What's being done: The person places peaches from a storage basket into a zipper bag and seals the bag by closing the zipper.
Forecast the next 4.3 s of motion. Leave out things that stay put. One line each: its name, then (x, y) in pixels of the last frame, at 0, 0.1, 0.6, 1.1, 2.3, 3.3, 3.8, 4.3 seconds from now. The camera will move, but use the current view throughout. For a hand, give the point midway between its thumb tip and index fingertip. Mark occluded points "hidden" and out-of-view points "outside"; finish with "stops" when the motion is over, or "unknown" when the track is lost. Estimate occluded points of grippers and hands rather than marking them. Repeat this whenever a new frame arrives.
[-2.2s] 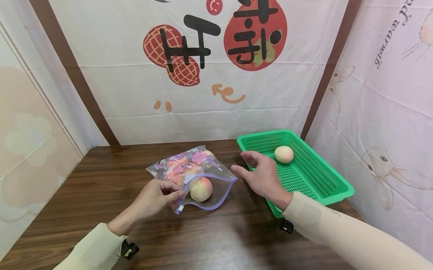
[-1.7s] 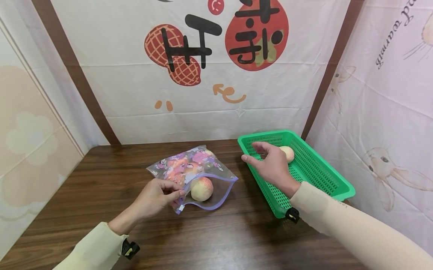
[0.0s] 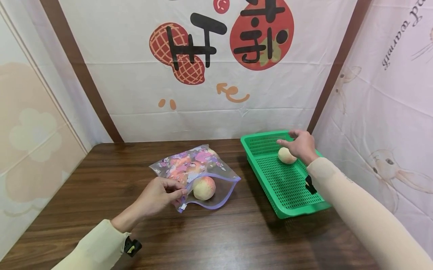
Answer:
right hand: (274, 137) (275, 138) (277, 144) (280, 146) (280, 150) (280, 152) (279, 154) (278, 156)

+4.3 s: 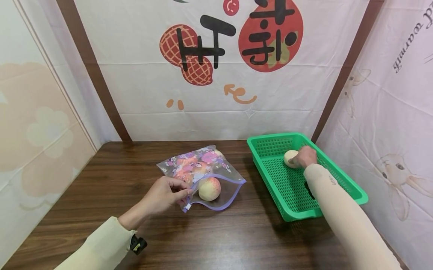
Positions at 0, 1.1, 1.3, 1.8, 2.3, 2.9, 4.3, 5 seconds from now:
pale yellow-pink peach: (293, 159) (286, 152) (285, 150) (281, 151) (277, 153) (269, 160) (235, 195) (226, 191)
right hand: (285, 158) (280, 149) (280, 148) (276, 148) (271, 151) (263, 157) (230, 191) (220, 189)

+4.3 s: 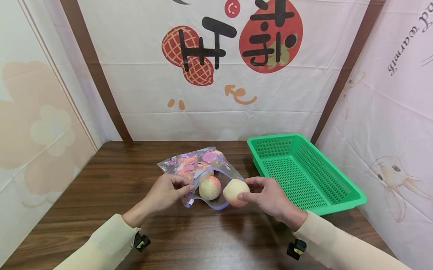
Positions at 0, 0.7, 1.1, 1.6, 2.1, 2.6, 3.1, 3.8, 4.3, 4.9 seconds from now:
pale yellow-pink peach: (236, 193) (227, 189) (227, 189) (221, 190) (227, 187) (228, 184) (227, 184) (224, 172) (223, 170) (222, 168)
right hand: (231, 188) (221, 187) (221, 187) (216, 189) (223, 184) (224, 182) (221, 183) (216, 174) (215, 173) (210, 176)

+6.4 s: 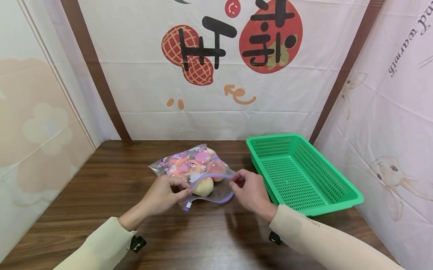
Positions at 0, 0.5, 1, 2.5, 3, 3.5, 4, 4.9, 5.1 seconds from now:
clear printed zipper bag with purple seal: (196, 173) (196, 173) (196, 173) (195, 178) (197, 179) (197, 182) stops
pale yellow-pink peach: (216, 172) (216, 172) (216, 172) (215, 177) (216, 178) (217, 181) (218, 185) stops
pale yellow-pink peach: (202, 185) (202, 185) (202, 185) (197, 190) (195, 191) stops
left hand: (182, 193) (180, 194) (180, 195) (171, 211) (160, 218) (149, 218) stops
right hand: (222, 182) (231, 177) (233, 174) (236, 183) (239, 188) (238, 193) (238, 198) (216, 205) (197, 202)

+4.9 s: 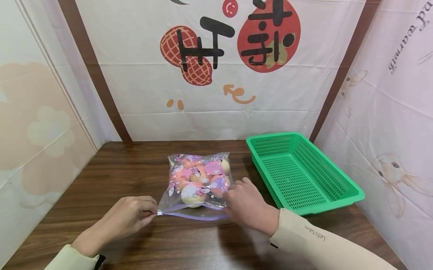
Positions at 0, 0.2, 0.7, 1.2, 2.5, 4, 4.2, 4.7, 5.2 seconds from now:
right hand: (217, 205) (198, 202) (170, 210) (161, 214) (160, 214) (183, 215) (187, 214) (194, 212) (202, 210)

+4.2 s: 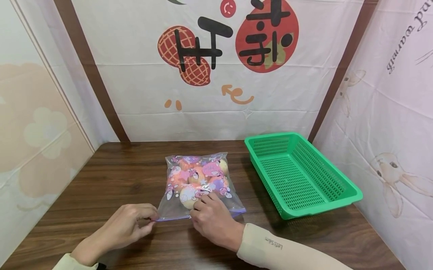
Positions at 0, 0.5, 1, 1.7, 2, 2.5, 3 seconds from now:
right hand: (185, 215) (192, 213) (201, 211) (215, 211) (219, 211) (226, 211) (232, 209)

